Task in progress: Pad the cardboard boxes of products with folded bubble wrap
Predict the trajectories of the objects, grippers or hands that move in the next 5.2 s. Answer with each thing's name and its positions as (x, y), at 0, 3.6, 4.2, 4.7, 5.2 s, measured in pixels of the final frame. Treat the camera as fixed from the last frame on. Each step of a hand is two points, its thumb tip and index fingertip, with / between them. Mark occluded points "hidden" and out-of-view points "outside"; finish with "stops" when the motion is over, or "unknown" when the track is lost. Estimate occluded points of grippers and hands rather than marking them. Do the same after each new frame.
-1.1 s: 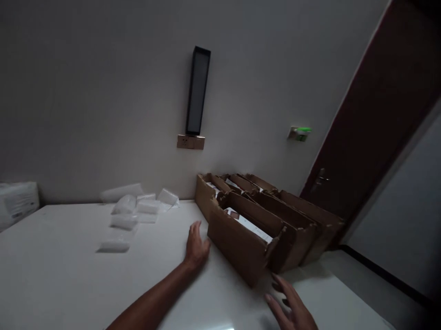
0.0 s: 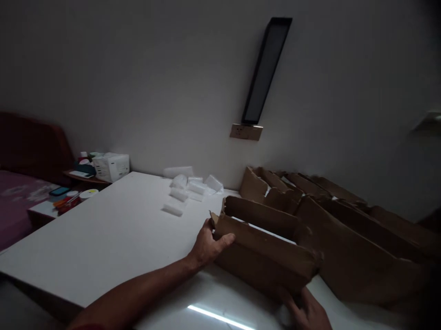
cardboard box with white product carton: (263, 249) (200, 228) (189, 226) stops
long bubble wrap strip: (173, 209) (153, 215) (151, 273) (177, 325) outside
left hand: (233, 235)/(225, 221) (161, 219)/(163, 220) (152, 322)/(163, 317) outside unknown
right hand: (281, 287)/(281, 279) (224, 255)/(224, 242) (225, 266)/(226, 263) (161, 291)/(157, 270) (263, 278)/(262, 277)

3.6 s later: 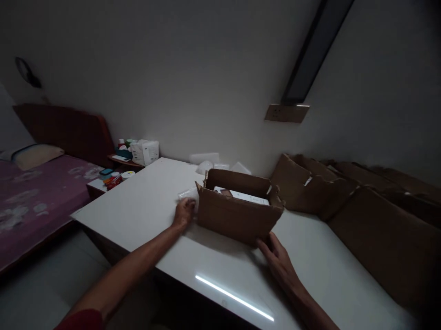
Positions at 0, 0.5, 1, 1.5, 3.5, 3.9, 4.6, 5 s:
cardboard box with white product carton: (238, 209) (230, 204) stops
long bubble wrap strip: (186, 196) (186, 245) (209, 290) (302, 313) (271, 281) (271, 276) (272, 254) (268, 253)
left hand: (193, 201)/(194, 202) (191, 283)/(200, 281) outside unknown
right hand: (257, 240)/(256, 229) (260, 249)/(259, 248) (197, 260)/(192, 243) (303, 267)/(300, 266) (267, 235)/(266, 228) (271, 225)/(271, 217) (317, 314)/(309, 289) (276, 283)/(268, 279)

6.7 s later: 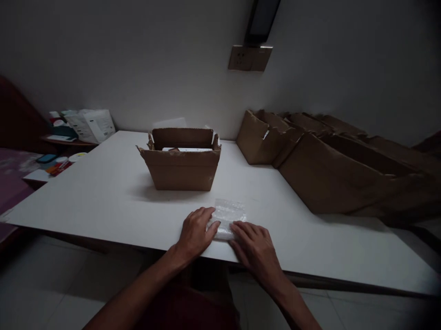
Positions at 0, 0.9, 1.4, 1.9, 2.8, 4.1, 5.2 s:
cardboard box with white product carton: (183, 161) (183, 161) (186, 163) (207, 205) (204, 196) (175, 190) (119, 137)
long bubble wrap strip: (228, 221) (218, 235) (228, 206) (241, 172) (218, 173) (176, 166) (109, 122)
left hand: (215, 223)/(217, 213) (205, 229)/(205, 218) (170, 164)/(175, 165) (173, 224)/(181, 229) (176, 207)/(185, 206) (144, 212)/(138, 202) (128, 167)/(117, 158)

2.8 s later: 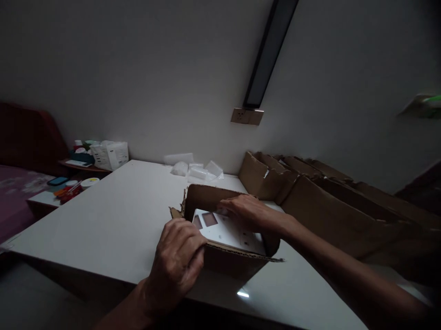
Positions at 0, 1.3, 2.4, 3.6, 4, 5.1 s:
cardboard box with white product carton: (224, 234) (188, 225) (135, 167) (133, 159) stops
long bubble wrap strip: (231, 211) (193, 202) (130, 154) (131, 147) stops
cardboard box with purple-and-white packs: (259, 175) (259, 175) (259, 175) (259, 175) (261, 178) (226, 226)
left hand: (198, 243)/(208, 242) (157, 246)/(150, 235) (137, 195)/(128, 186) (142, 182)/(137, 180) (181, 220)/(182, 210) (198, 239)/(194, 213)
right hand: (229, 210)/(219, 211) (219, 247)/(213, 235) (140, 193)/(147, 176) (154, 216)/(158, 210) (261, 171)/(267, 164) (262, 232)/(248, 230)

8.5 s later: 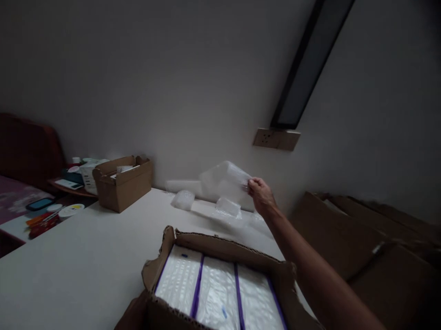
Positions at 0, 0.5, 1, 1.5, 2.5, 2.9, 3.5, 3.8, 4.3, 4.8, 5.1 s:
cardboard box with purple-and-white packs: hidden hidden (219, 283) (222, 318) (227, 275) stops
large crumpled bubble wrap sheet: (227, 182) (292, 249) (267, 230) stops
rectangular bubble wrap sheet: (215, 221) (215, 221) (249, 233) (308, 255) outside outside outside outside outside outside outside
right hand: (248, 178)/(249, 181) (293, 220)/(295, 218) unknown

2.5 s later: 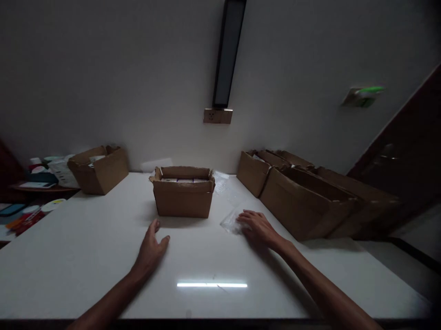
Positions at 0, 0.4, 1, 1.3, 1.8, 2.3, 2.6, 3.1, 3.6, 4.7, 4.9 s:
rectangular bubble wrap sheet: (234, 222) (214, 258) (188, 255) (188, 254) (182, 254) (193, 237) (192, 260) (192, 254) (195, 258) (191, 244) (189, 160)
left hand: (167, 237)/(159, 221) (198, 259)/(191, 231) (164, 247)/(164, 227) (177, 275)/(183, 250) (160, 252)/(162, 246) (162, 236)/(169, 232) (157, 273)/(167, 252) (150, 262)/(150, 254) (167, 259)/(170, 243) (158, 246)/(173, 243) (156, 175)/(164, 170)
right hand: (246, 230)/(237, 221) (219, 238)/(213, 239) (212, 247)/(207, 230) (205, 267)/(198, 248) (203, 264)/(196, 252) (223, 235)/(215, 235) (222, 259)/(214, 245) (235, 243)/(233, 236) (218, 250)/(220, 245) (218, 242)/(214, 240) (210, 163)/(206, 160)

